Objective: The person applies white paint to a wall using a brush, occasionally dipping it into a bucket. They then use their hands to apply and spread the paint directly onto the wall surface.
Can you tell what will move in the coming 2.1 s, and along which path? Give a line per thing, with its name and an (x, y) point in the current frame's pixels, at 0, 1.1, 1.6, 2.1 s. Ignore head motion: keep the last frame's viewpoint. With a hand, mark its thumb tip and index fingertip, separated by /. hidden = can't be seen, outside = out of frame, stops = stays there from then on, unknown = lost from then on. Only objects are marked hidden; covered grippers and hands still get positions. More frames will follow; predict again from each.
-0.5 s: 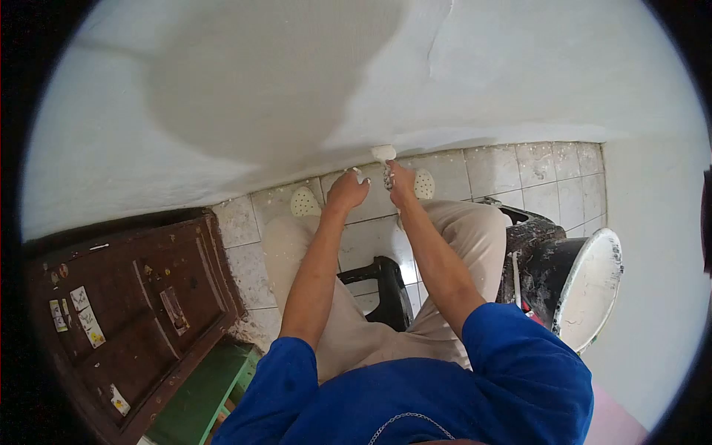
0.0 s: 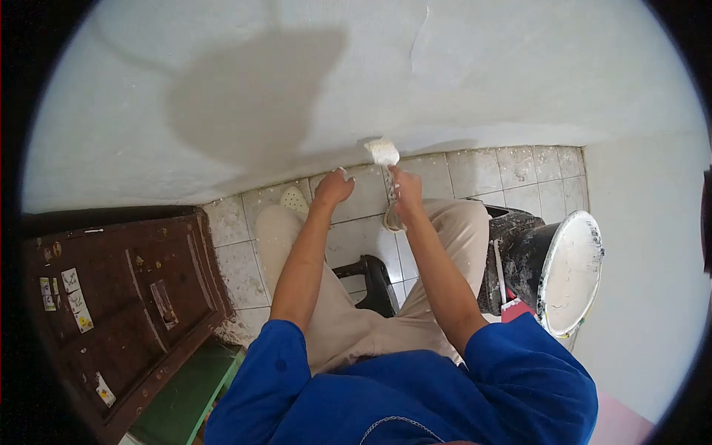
paint-covered brush: (384, 159) (374, 155) (391, 157) (373, 170)
right hand: (391, 168)/(394, 178) (376, 157)/(376, 164) (400, 164)/(402, 172) (375, 172)/(374, 177)

